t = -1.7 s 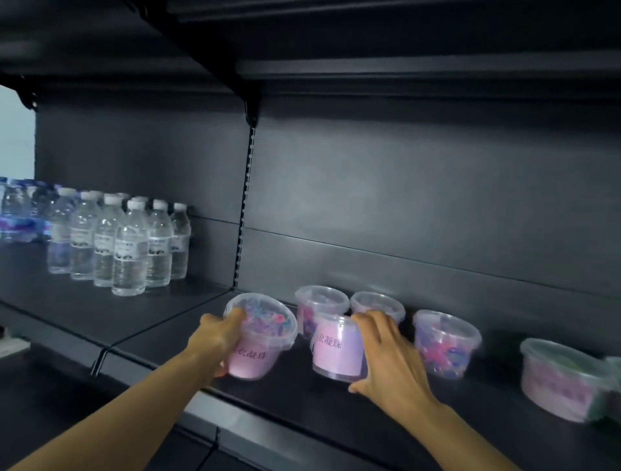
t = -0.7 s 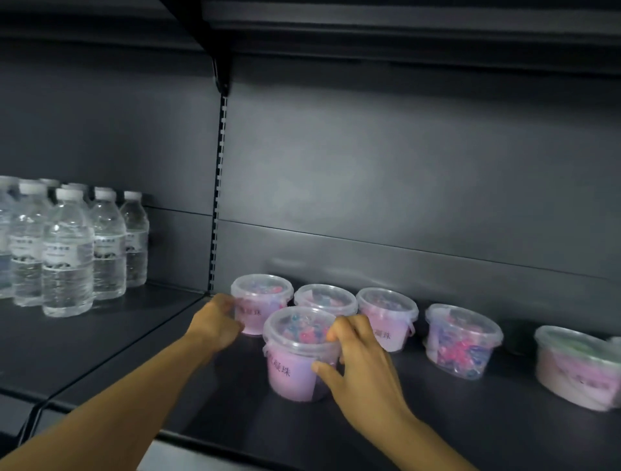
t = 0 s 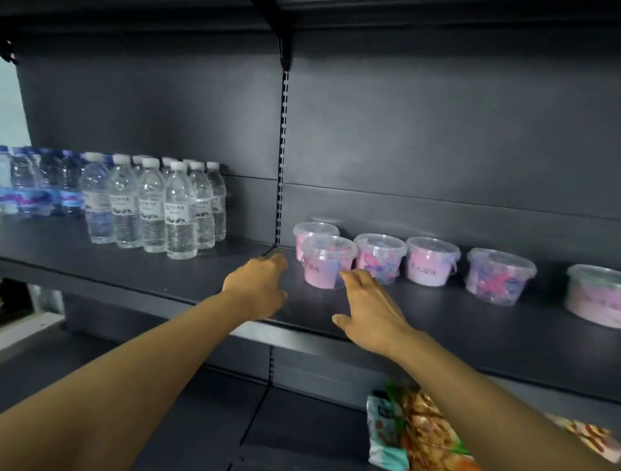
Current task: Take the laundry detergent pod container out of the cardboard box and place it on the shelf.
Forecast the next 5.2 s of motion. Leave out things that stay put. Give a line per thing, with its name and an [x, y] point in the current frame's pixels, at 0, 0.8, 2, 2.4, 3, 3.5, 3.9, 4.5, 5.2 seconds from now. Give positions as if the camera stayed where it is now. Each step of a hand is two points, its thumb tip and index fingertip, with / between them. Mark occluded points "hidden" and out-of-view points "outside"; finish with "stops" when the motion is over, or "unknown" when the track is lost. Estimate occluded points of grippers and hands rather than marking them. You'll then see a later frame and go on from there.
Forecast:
clear tub of pink and blue detergent pods: hidden outside outside outside outside outside outside [421, 356] [399, 283]
left hand: [284, 291]/[281, 264] outside outside unknown
right hand: [331, 313]/[340, 268] outside outside outside outside outside outside outside outside

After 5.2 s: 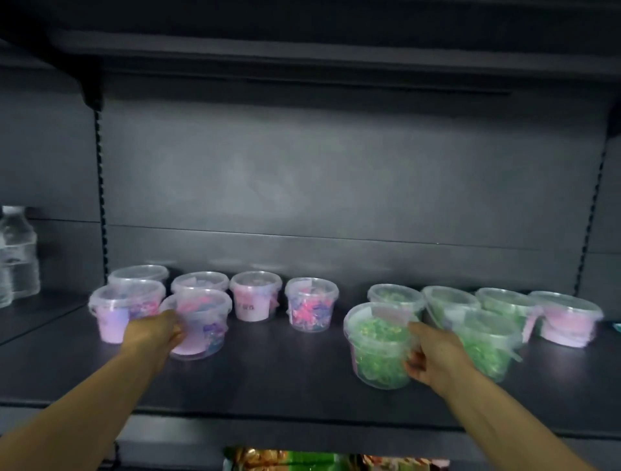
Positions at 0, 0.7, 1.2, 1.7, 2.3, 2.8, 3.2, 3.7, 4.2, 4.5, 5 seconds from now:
clear tub of green detergent pods: [382, 345] [397, 334] stops
clear tub of pink and blue detergent pods: outside outside outside outside outside outside outside outside outside outside [31, 442]
clear tub of pink and blue detergent pods: outside outside outside outside outside outside outside outside outside outside [231, 401]
left hand: [174, 316]/[174, 316] [200, 367]/[197, 329] outside outside outside unknown
right hand: [404, 327]/[408, 331] [316, 367]/[335, 320] outside outside outside outside outside outside outside outside [262, 377]/[267, 394]

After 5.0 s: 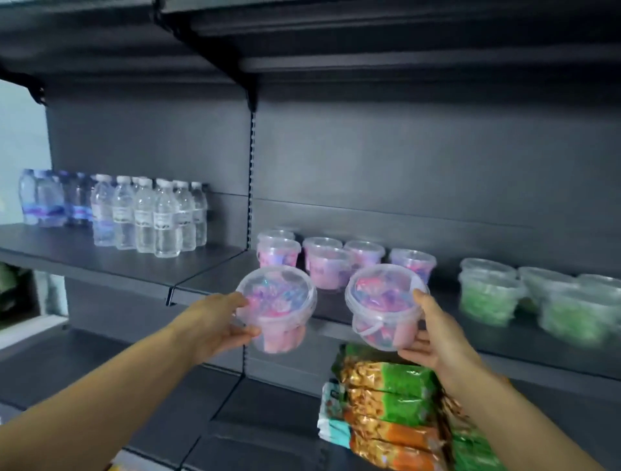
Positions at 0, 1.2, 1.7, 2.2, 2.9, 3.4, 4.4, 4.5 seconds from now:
clear tub of pink and blue detergent pods: [277, 308] [382, 277] [382, 273] [378, 273] [382, 274] [368, 270] stops
clear tub of pink and blue detergent pods: [386, 305] [436, 282] [435, 280] [428, 278] [433, 280] [416, 278] stops
left hand: [250, 302]/[251, 303] [380, 266]/[368, 270] [372, 265]/[368, 264] [363, 265]/[365, 263] [368, 265]/[367, 265] [355, 268]/[349, 270] [360, 272]/[348, 255] [359, 275]/[349, 255]
right hand: [410, 291]/[405, 309] [439, 284]/[452, 272] [438, 282]/[452, 270] [431, 279]/[447, 266] [435, 282]/[451, 268] [423, 280]/[437, 267] stops

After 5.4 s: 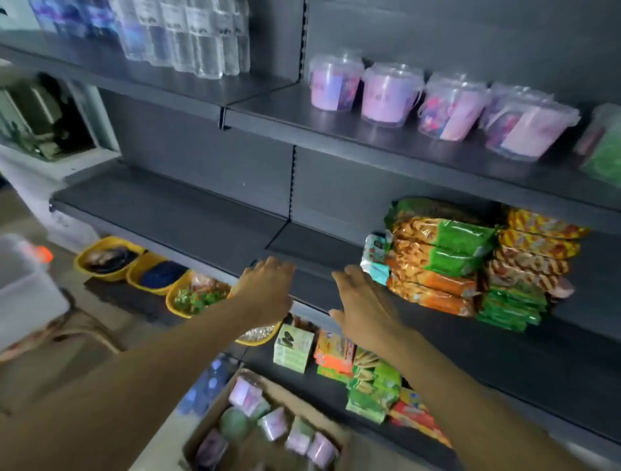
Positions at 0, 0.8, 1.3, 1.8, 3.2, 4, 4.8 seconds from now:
clear tub of pink and blue detergent pods: hidden outside outside outside [386, 251] outside [566, 154]
clear tub of green detergent pods: hidden outside outside outside [539, 283] outside outside
left hand: [291, 295]/[293, 260] outside outside outside [365, 229]/[367, 227] outside [567, 119]/[574, 119]
right hand: [329, 307]/[333, 271] outside/[295, 458] outside/[309, 466] outside/[316, 469] [597, 278]/[589, 286] outside outside

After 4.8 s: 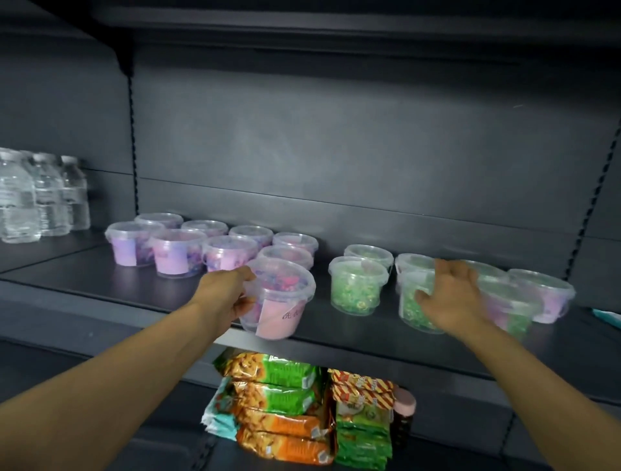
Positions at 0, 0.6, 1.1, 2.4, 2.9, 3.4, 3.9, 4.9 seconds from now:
clear tub of pink and blue detergent pods: [277, 297] [128, 273] [89, 257] hidden hidden hidden hidden hidden
left hand: [255, 274]/[252, 275] [100, 254]/[92, 259] [71, 255]/[66, 260] outside outside outside outside outside
right hand: [418, 290]/[435, 266] [233, 283]/[250, 256] [175, 290]/[199, 259] outside outside outside outside outside

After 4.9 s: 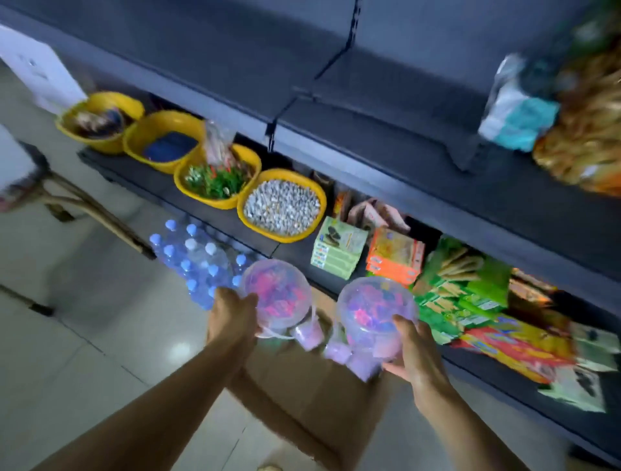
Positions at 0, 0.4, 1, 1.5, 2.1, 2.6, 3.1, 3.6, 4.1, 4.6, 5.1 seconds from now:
clear tub of pink and blue detergent pods: [277, 295] outside hidden hidden hidden hidden hidden hidden hidden hidden hidden
clear tub of pink and blue detergent pods: [376, 316] outside hidden hidden hidden hidden hidden hidden hidden hidden hidden
left hand: [256, 293]/[245, 297] outside unknown
right hand: [393, 316]/[397, 316] outside unknown

